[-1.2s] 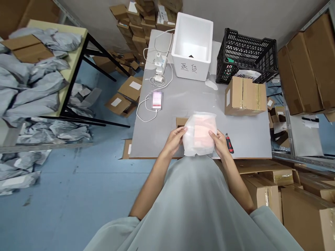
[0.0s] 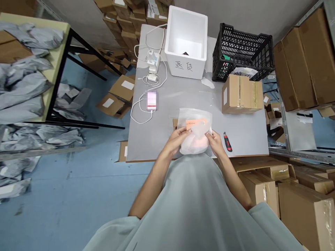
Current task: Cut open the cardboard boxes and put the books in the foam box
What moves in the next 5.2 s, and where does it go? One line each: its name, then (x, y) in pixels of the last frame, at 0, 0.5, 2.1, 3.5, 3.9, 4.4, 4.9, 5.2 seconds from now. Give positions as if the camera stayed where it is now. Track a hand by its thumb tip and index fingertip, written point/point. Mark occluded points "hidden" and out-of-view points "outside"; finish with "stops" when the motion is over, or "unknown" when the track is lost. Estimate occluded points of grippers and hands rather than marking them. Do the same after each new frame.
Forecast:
small orange book: (197, 132) (183, 132) (163, 139) (197, 134) (195, 134) (191, 135) (189, 131) (190, 131)
white translucent wrapping bag: (195, 130) (213, 122) (189, 135) hidden hidden hidden hidden hidden
left hand: (195, 131)/(192, 129) (178, 125)/(180, 128) (150, 133)/(155, 133) (187, 135)/(187, 133) (192, 139)/(188, 133) (186, 141)/(185, 140) (174, 138)/(180, 135) (178, 139)/(182, 135)
right hand: (206, 131)/(202, 132) (224, 126)/(224, 121) (180, 137)/(182, 135) (208, 135)/(203, 135) (200, 136)/(197, 134) (197, 137)/(196, 134) (205, 132)/(202, 132) (204, 132)/(200, 132)

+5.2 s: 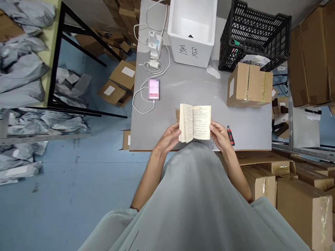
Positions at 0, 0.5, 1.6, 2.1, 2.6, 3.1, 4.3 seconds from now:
left hand: (182, 131)/(186, 127) (183, 129)/(182, 130) (179, 125)/(179, 128) (190, 124)/(193, 120) (190, 122)/(194, 122) (177, 118)/(179, 118) (192, 123)/(189, 123)
right hand: (209, 125)/(205, 124) (209, 124)/(207, 123) (207, 124)/(206, 122) (192, 131)/(191, 127) (192, 131)/(193, 126) (213, 123)/(212, 125) (207, 124)/(208, 123)

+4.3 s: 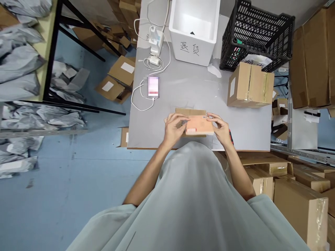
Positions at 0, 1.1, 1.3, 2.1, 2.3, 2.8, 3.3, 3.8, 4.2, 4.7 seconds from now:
small orange book: (199, 125) (204, 112) (206, 106) (196, 34) stops
white translucent wrapping bag: hidden (189, 123) (189, 123) (189, 123) (189, 123) (189, 123) (184, 124) (95, 142) (57, 164) hidden
open small cardboard box: (191, 117) (191, 117) (191, 117) (191, 117) (191, 117) (193, 123) (183, 124) (85, 145) (56, 169) (56, 169)
left hand: (191, 122)/(189, 122) (210, 113)/(208, 114) (201, 99)/(200, 99) (166, 34)/(163, 23) (162, 91)/(159, 88) (180, 125)/(176, 125) unknown
right hand: (207, 123)/(208, 123) (200, 107)/(193, 112) (201, 103)/(198, 102) (205, 30)/(207, 32) (215, 89)/(214, 92) (212, 126)/(209, 124) (197, 127)/(196, 124) (105, 142)/(116, 128) (54, 151)/(76, 136) (126, 138)/(136, 134)

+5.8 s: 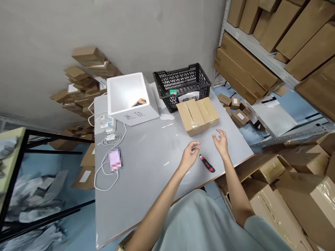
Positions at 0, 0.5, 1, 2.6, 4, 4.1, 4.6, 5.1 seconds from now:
taped cardboard box with white label: (207, 112) (207, 110) (208, 109) (151, 187) (160, 182) (159, 182) (153, 187) (155, 180)
left hand: (199, 147)/(199, 145) (207, 130)/(207, 123) (207, 131)/(207, 126) (125, 204)/(137, 195) (153, 203)/(151, 194) (154, 204)/(152, 193) (137, 198)/(140, 194) (139, 185)/(142, 186)
right hand: (213, 134)/(215, 130) (206, 122)/(213, 115) (204, 122)/(213, 114) (167, 201)/(175, 169) (176, 184)/(180, 176) (172, 191)/(176, 178) (168, 179)/(176, 182) (165, 170)/(175, 173)

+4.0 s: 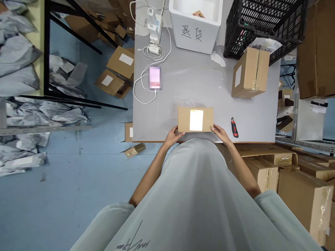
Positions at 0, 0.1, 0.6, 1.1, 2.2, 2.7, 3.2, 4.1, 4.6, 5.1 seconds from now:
taped cardboard box with white label: (196, 120) (196, 119) (196, 120) (194, 115) (194, 116) (193, 120) (193, 120) (193, 122) (194, 121) (206, 121)
left hand: (185, 132)/(181, 125) (186, 133)/(181, 125) (178, 121)/(177, 119) (178, 113)/(177, 114) (182, 127)/(179, 121) (178, 120)/(178, 124) (173, 122)/(177, 124) (178, 119)/(178, 122) (171, 115)/(175, 119) (187, 114)/(189, 119)
right hand: (211, 128)/(210, 124) (208, 132)/(208, 124) (212, 121)/(213, 127) (209, 112)/(211, 120) (207, 127)/(206, 126) (208, 120)/(208, 125) (211, 127)/(209, 124) (209, 120)/(213, 129) (210, 120)/(210, 123) (224, 120)/(225, 118)

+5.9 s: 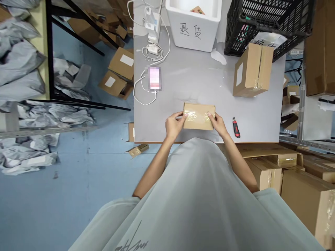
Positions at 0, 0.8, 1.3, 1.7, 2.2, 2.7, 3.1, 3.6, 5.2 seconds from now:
taped cardboard box with white label: (199, 116) (215, 116) (198, 120) (201, 122) (208, 122) (200, 122) (199, 117) (199, 119) (198, 120)
taped cardboard box with white label: (253, 70) (253, 70) (253, 70) (253, 70) (253, 70) (253, 70) (253, 70) (253, 70) (267, 74)
left hand: (187, 114)/(184, 114) (201, 117)/(199, 117) (185, 119)/(181, 116) (176, 114)/(180, 119) (192, 120)/(190, 117) (180, 111)/(187, 117) (188, 123)/(184, 117) (184, 108)/(185, 111) (253, 91)/(248, 89)
right hand: (208, 113)/(206, 113) (225, 119)/(231, 111) (213, 120)/(210, 119) (217, 120)/(213, 119) (228, 119)/(227, 118) (214, 124)/(214, 121) (214, 123)/(214, 119) (216, 112)/(213, 110) (266, 90)/(264, 90)

